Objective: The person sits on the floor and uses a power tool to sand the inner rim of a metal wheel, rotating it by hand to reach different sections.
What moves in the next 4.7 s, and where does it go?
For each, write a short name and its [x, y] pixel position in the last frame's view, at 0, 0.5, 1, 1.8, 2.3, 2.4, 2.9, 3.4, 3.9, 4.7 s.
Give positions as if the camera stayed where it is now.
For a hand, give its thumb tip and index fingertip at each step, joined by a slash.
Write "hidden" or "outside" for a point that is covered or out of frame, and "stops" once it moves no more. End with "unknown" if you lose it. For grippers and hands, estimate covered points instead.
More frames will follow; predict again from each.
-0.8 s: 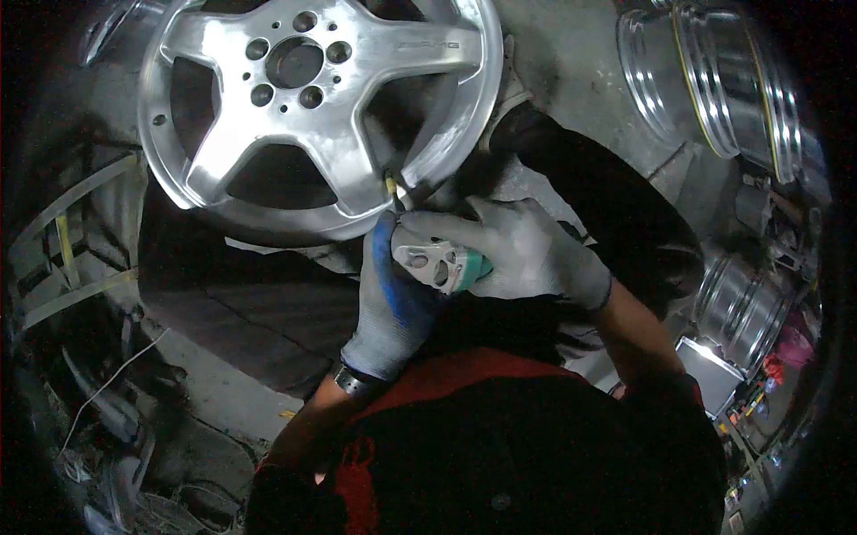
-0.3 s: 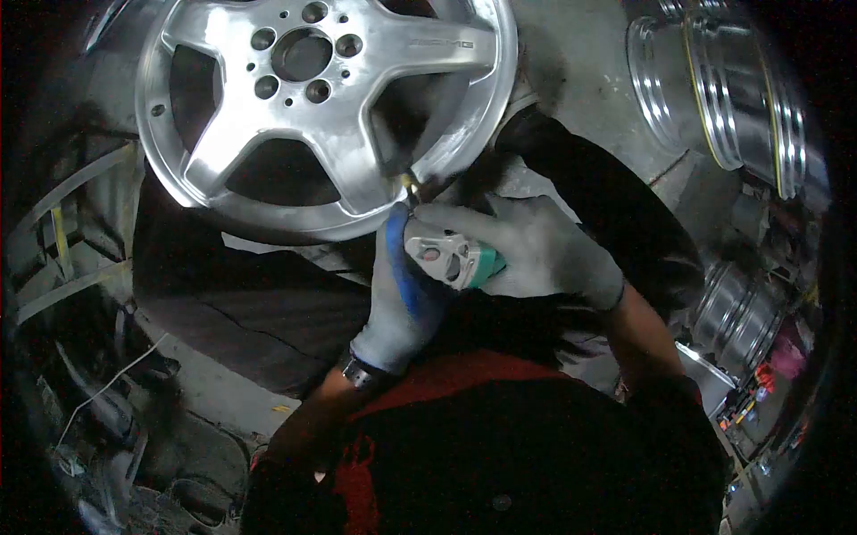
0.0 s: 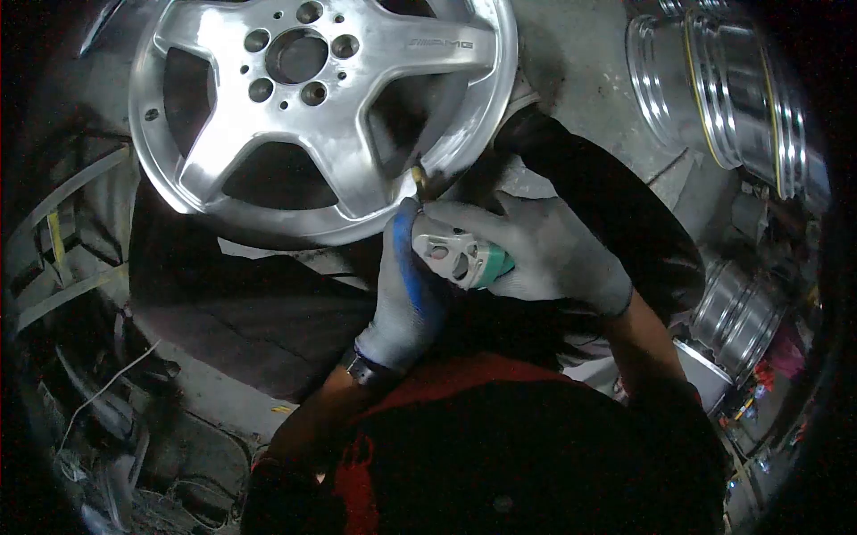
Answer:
green and silver power grinder: [470, 259] [470, 258] [447, 272] [446, 278] [461, 281] [451, 287] [473, 276] [457, 294] stops
left hand: [403, 210]/[447, 199] [403, 208]/[448, 197] [406, 234]/[430, 216] [438, 257]/[433, 223] [441, 240]/[447, 216] [431, 242]/[441, 227] [427, 232]/[450, 225] [454, 280]/[444, 244] [457, 279]/[443, 247] [453, 284]/[438, 252]
right hand: [484, 269]/[439, 207] [486, 271]/[441, 203] [459, 281]/[417, 218] [477, 274]/[420, 222] [490, 273]/[437, 234] [483, 275]/[427, 240] [492, 275]/[450, 234] [475, 291]/[434, 252] [473, 297]/[437, 256] [477, 293]/[432, 261]

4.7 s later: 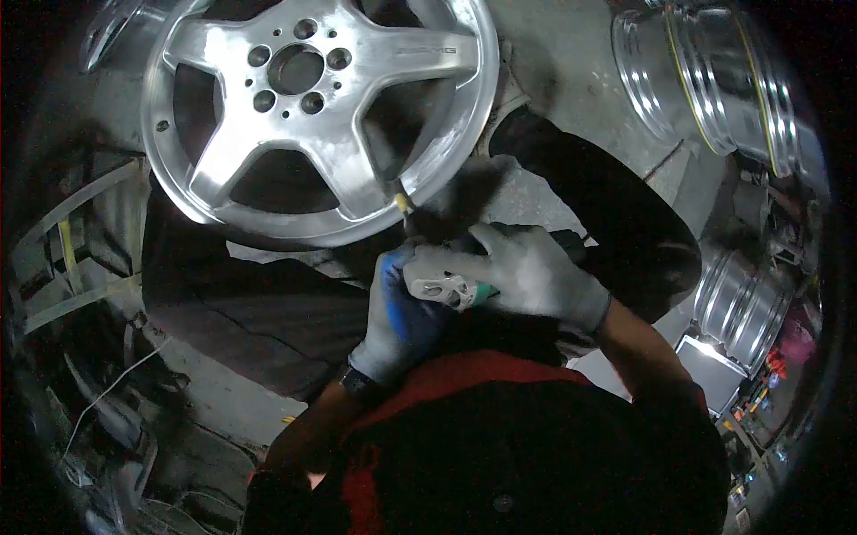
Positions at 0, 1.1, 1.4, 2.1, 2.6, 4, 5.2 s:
green and silver power grinder: [457, 289] [452, 278] [440, 273] [449, 260] [456, 255] [449, 275] [428, 282]
left hand: [451, 276]/[435, 247] [456, 265]/[432, 225] [445, 263]/[419, 217] [428, 246]/[404, 202] [429, 223]/[435, 199] [434, 239]/[431, 218] [377, 232]/[414, 218]
right hand: [474, 284]/[427, 251] [476, 286]/[428, 235] [460, 279]/[412, 226] [459, 272]/[415, 208] [462, 269]/[414, 206] [470, 283]/[424, 232] [463, 284]/[414, 236]

